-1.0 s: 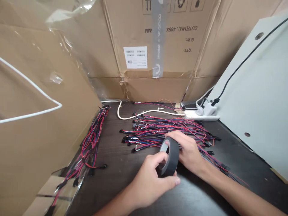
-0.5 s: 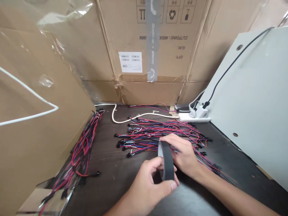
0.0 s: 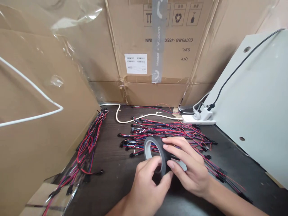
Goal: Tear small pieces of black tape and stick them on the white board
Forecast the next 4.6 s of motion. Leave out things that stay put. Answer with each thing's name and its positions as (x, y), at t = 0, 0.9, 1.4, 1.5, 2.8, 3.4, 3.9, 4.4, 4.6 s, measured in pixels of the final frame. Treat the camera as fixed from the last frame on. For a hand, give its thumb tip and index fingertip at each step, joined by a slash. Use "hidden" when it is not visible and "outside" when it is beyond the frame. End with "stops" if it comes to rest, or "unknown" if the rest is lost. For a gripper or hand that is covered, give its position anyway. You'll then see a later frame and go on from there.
black tape roll: (156, 156) (150, 147) (144, 149) (144, 149) (149, 153) (148, 151) (148, 153) (149, 154) (152, 156)
left hand: (169, 171)/(170, 172) (161, 160)/(162, 152) (156, 156)/(161, 151) (155, 156)/(162, 151) (159, 164)/(158, 167) (156, 160)/(154, 162) (158, 158)/(150, 171) (159, 160)/(151, 171) (155, 156)/(148, 167)
right hand: (172, 162)/(163, 150) (173, 159)/(171, 165) (165, 153)/(171, 128) (163, 159)/(163, 138) (167, 154)/(164, 151) (166, 159)/(165, 165) (167, 169)/(166, 179) (167, 161)/(166, 171) (167, 187)/(163, 203)

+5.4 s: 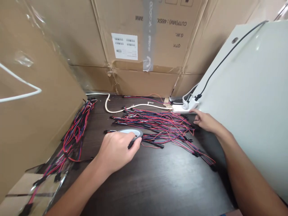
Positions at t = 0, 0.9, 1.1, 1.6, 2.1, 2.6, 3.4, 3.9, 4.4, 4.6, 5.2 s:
black tape roll: (131, 136) (130, 137) (131, 136) (145, 139) (144, 141) (143, 140) (135, 135) (136, 138) (135, 141) (136, 141) (124, 125)
left hand: (139, 137)/(132, 144) (139, 137)/(131, 145) (138, 138)/(131, 145) (149, 155)/(149, 147) (155, 156)/(157, 147) (153, 152)/(150, 152) (145, 143)/(141, 147) (147, 148)/(144, 150) (145, 144)/(141, 153) (144, 146)/(137, 156) (129, 129)/(118, 144)
right hand: (195, 121)/(188, 113) (195, 121)/(198, 115) (195, 122)/(196, 113) (182, 114)/(182, 111) (155, 143)/(149, 137) (158, 137)/(156, 139) (149, 144)/(150, 133) (149, 144)/(151, 147) (151, 147)/(151, 153) (152, 150)/(149, 157) (153, 166)/(149, 172)

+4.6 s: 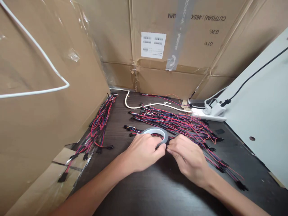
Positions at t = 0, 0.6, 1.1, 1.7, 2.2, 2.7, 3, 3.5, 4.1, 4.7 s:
black tape roll: (154, 137) (147, 120) (150, 126) (149, 127) (150, 129) (156, 133) (160, 135) (159, 135) (159, 132) (159, 131)
pile of red, blue and black wires: (176, 125) (176, 125) (176, 125) (176, 125) (176, 125) (176, 125) (176, 125) (176, 125) (171, 124) (162, 119)
small piece of black tape: hidden (164, 185) (229, 129) hidden hidden hidden hidden hidden (229, 138) (229, 138)
left hand: (162, 144)/(154, 152) (151, 124)/(140, 137) (156, 132)/(145, 142) (157, 133)/(146, 143) (157, 135)/(147, 144) (159, 144)/(156, 148) (166, 149)/(163, 151) (166, 148)/(165, 150) (164, 144)/(161, 144) (165, 143)/(162, 144)
right hand: (171, 149)/(167, 156) (174, 165)/(169, 170) (232, 130)/(226, 124) (223, 134)/(220, 116) (222, 134)/(220, 119) (222, 121)/(222, 111) (213, 124)/(206, 118) (198, 125)/(195, 124) (170, 134)/(175, 118) (167, 124)/(170, 111)

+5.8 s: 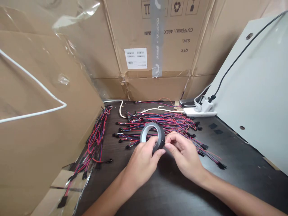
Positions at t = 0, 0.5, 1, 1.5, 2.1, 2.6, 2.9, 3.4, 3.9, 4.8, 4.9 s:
black tape roll: (152, 137) (151, 138) (150, 142) (152, 140) (151, 141) (148, 143) (147, 144) (148, 143) (147, 143) (149, 145) (150, 145)
left hand: (163, 149)/(164, 144) (161, 148)/(162, 145) (160, 150)/(163, 147) (159, 151)/(160, 137) (157, 148)/(158, 141) (156, 147)/(156, 150) (156, 149)/(156, 151) (156, 150)/(156, 150) (155, 149)/(155, 152) (158, 152)/(153, 161) (158, 152)/(153, 161)
right hand: (166, 142)/(168, 148) (169, 145)/(169, 148) (162, 146)/(164, 148) (167, 140)/(171, 145) (167, 145)/(169, 149) (164, 146)/(163, 145) (163, 149)/(167, 152) (165, 148)/(163, 152) (162, 150)/(163, 155) (169, 152)/(170, 163) (170, 156)/(170, 167)

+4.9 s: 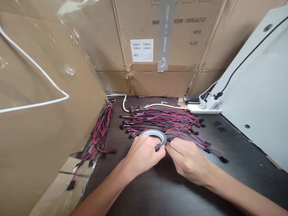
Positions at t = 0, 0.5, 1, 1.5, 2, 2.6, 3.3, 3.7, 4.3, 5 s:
small piece of black tape: hidden (198, 130) hidden hidden hidden (226, 135) stops
left hand: (161, 146)/(156, 154) (157, 139)/(154, 149) (157, 138)/(154, 147) (156, 138)/(154, 146) (156, 137)/(154, 146) (165, 145)/(168, 137) (164, 146)/(167, 139) (164, 147)/(167, 140) (163, 147)/(167, 141) (159, 143)/(165, 140)
right hand: (173, 149)/(173, 160) (202, 131)/(195, 132) (223, 130)/(217, 125) (224, 131)/(220, 127) unknown

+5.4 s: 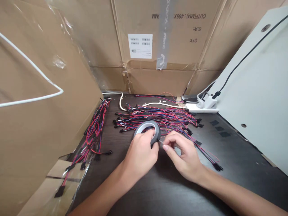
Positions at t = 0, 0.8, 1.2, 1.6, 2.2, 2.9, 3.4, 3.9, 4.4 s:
black tape roll: (148, 134) (148, 134) (148, 135) (149, 134) (154, 132) (150, 133) (150, 134) (150, 136) (150, 137)
left hand: (154, 142)/(159, 143) (157, 144)/(159, 144) (157, 144)/(159, 143) (160, 142)/(166, 136) (161, 145)/(165, 142) (162, 147)/(166, 144) (160, 145)/(167, 143) (160, 143)/(162, 139) (159, 143)/(155, 149)
right hand: (166, 144)/(166, 148) (166, 140)/(167, 143) (166, 141)/(167, 144) (167, 140)/(169, 144) (169, 148)/(171, 154) (179, 129)/(186, 129) (165, 142)/(170, 149) stops

